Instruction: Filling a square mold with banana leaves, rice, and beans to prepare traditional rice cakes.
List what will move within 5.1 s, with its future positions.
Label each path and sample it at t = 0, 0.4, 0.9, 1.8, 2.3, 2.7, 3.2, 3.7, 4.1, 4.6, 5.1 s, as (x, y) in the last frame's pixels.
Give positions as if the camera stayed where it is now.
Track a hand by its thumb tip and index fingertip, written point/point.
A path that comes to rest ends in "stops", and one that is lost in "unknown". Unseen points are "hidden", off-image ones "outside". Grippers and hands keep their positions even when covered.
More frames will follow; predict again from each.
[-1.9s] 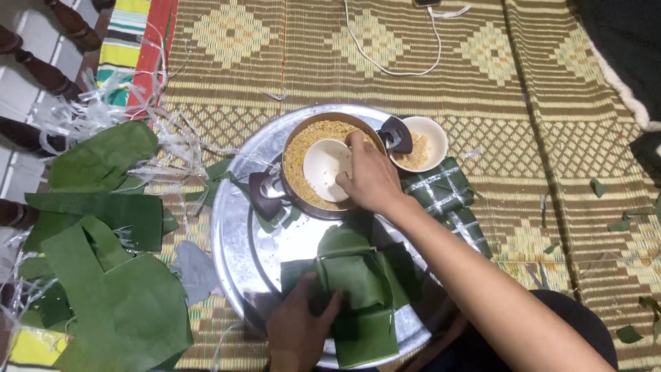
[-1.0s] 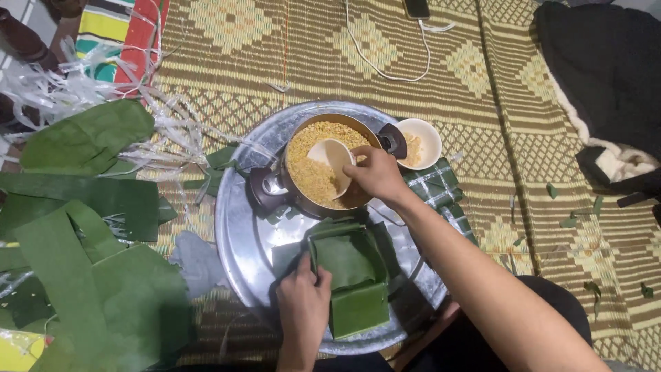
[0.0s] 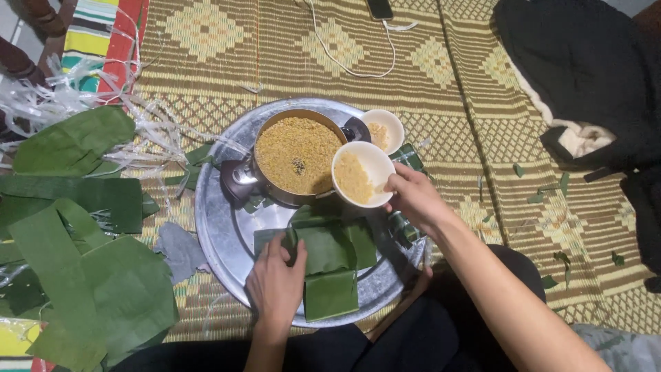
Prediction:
small white bowl with floral pattern: (364, 175) (342, 232) (363, 218) (335, 232) (313, 235) (302, 235) (316, 223) (298, 241) (332, 216) (318, 132) (290, 148)
left hand: (300, 245)/(280, 234) (318, 247)/(298, 233) (298, 257)/(301, 252) (260, 274)/(254, 277) (148, 290)/(114, 284) (293, 280)/(293, 272) (303, 283)/(295, 272) (303, 285)/(297, 271) (293, 271)/(288, 262) (285, 263)/(272, 253) (281, 264)/(273, 259)
right hand: (387, 190)/(375, 165) (368, 240)/(357, 215) (389, 233)/(383, 209) (361, 243)/(357, 216) (324, 255)/(327, 215) (317, 261)/(312, 226) (325, 251)/(333, 214) (309, 270)/(309, 232) (344, 235)/(359, 201) (325, 151)/(338, 114) (300, 168)/(300, 134)

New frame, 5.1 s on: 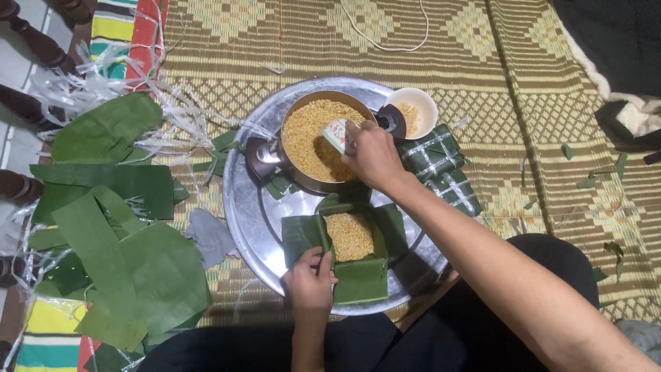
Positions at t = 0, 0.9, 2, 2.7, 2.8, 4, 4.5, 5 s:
small white bowl with floral pattern: (339, 137) (335, 143) (342, 212) (348, 197) (345, 197) (334, 219) (356, 204) (317, 126)
two-handled pot of yellow grains: (327, 141) (320, 154) (298, 141) stops
left hand: (329, 257)/(320, 251) (326, 265)/(316, 252) (324, 269)/(308, 250) (326, 270)/(309, 251) (325, 271)/(307, 251) (321, 267)/(306, 249) stops
right hand: (349, 158)/(349, 122) (362, 142)/(357, 151) (368, 239)/(364, 196) (372, 227)/(372, 181) (369, 227)/(368, 180) (354, 240)/(356, 205) (383, 214)/(385, 197) (345, 153)/(335, 118)

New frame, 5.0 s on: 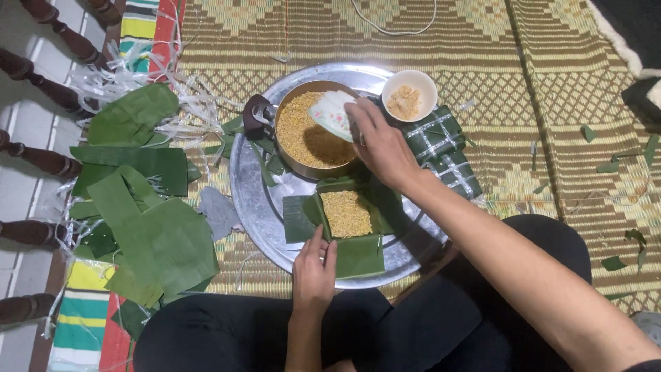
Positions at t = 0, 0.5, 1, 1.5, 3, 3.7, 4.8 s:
small white bowl with floral pattern: (334, 115) (376, 185) (350, 210) (369, 129) (343, 111) stops
small pale piece of meat: hidden hidden hidden hidden hidden (393, 110) (350, 219)
left hand: (332, 245)/(321, 228) (331, 233)/(321, 234) (329, 235)/(325, 234) (327, 237)/(326, 237) (328, 248)/(323, 244) (326, 243)/(326, 242) (337, 242)/(331, 236)
right hand: (358, 139)/(347, 105) (391, 201)/(398, 161) (355, 233)/(361, 193) (382, 144)/(397, 117) (415, 100)/(405, 94) (405, 113)/(407, 115) (359, 231)/(364, 226)

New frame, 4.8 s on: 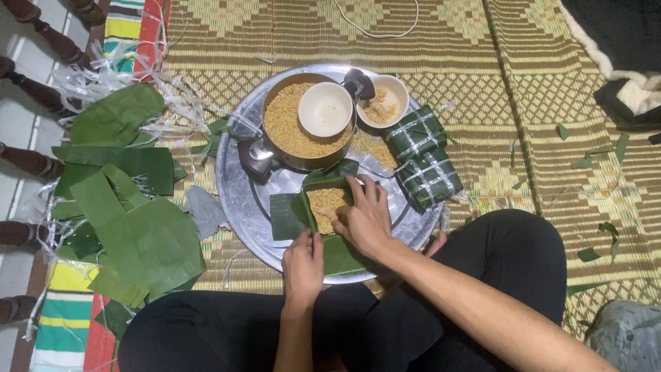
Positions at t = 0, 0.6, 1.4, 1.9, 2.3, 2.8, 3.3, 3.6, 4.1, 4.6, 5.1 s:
small white bowl with floral pattern: (325, 110) (325, 110) (327, 110) (320, 116) (318, 105) (306, 131) (325, 109) (327, 111) (361, 143) (330, 185) (337, 171)
left hand: (316, 238)/(310, 232) (315, 238)/(308, 233) (320, 238)/(313, 234) (306, 193)/(289, 178) (311, 183)/(291, 164) (315, 184)/(296, 162) (312, 181)/(295, 159) (305, 186)/(291, 165) (312, 220)/(297, 206) (305, 224)/(293, 217) (303, 227)/(292, 221)
right hand: (338, 227)/(343, 222) (351, 156)/(358, 164) (352, 108)/(366, 86) (329, 127)/(334, 97) (332, 130)/(330, 99) (320, 131)/(320, 123) (348, 110)/(344, 116) (353, 117)/(348, 119) (389, 157)/(381, 134) (347, 208)/(337, 170) (350, 194)/(348, 153)

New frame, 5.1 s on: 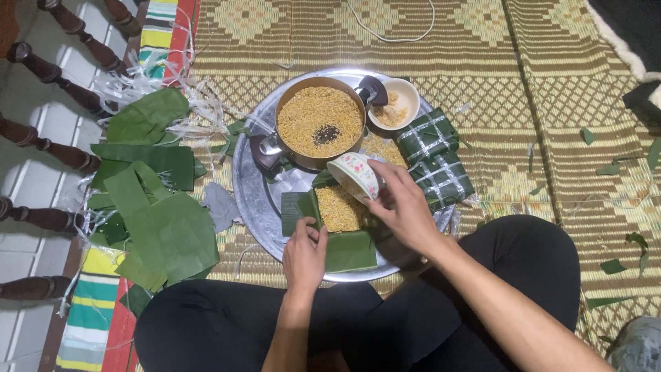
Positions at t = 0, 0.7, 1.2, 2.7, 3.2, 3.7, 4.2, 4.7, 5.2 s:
small white bowl with floral pattern: (355, 178) (347, 192) (345, 200) (330, 110) (410, 124) (414, 129) (415, 134) (409, 129) (399, 160)
left hand: (324, 231)/(314, 224) (323, 226)/(315, 209) (331, 225)/(326, 209) (357, 231)/(332, 207) (379, 228)/(355, 205) (393, 241)/(363, 220) (376, 229)/(353, 221) (379, 222)/(341, 209) (362, 216)/(336, 203)
right hand: (369, 201)/(368, 160) (358, 217)/(357, 178) (350, 221)/(360, 186) (347, 135)/(343, 97) (416, 147)/(438, 108) (414, 153)/(431, 117) (412, 154)/(425, 121) (417, 140)/(420, 122) (414, 165)/(415, 153)

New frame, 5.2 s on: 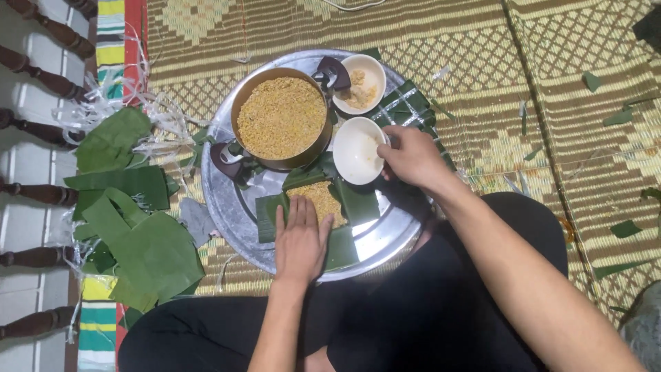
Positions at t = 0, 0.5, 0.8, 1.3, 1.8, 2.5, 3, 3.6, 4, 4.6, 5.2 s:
small white bowl with floral pattern: (360, 150) (354, 144) (347, 152) (347, 156) (352, 142) stops
left hand: (332, 215)/(309, 200) (297, 228)/(294, 222) (300, 216)/(295, 210) (257, 153)/(253, 106) (266, 173)/(268, 168) (299, 212)/(302, 195) (289, 200)/(281, 181) (304, 215)/(295, 202) (317, 215)/(299, 200) (308, 233)/(303, 220) (313, 227)/(306, 222)
right hand: (383, 150)/(389, 133) (386, 149)/(384, 140) (381, 155)/(385, 142) (368, 168)/(383, 151) (334, 179)/(325, 169) (328, 195)/(326, 196) (328, 195)/(325, 175) (322, 193)/(314, 186) (322, 204)/(306, 188) (346, 191)/(341, 188) (334, 202)/(328, 185)

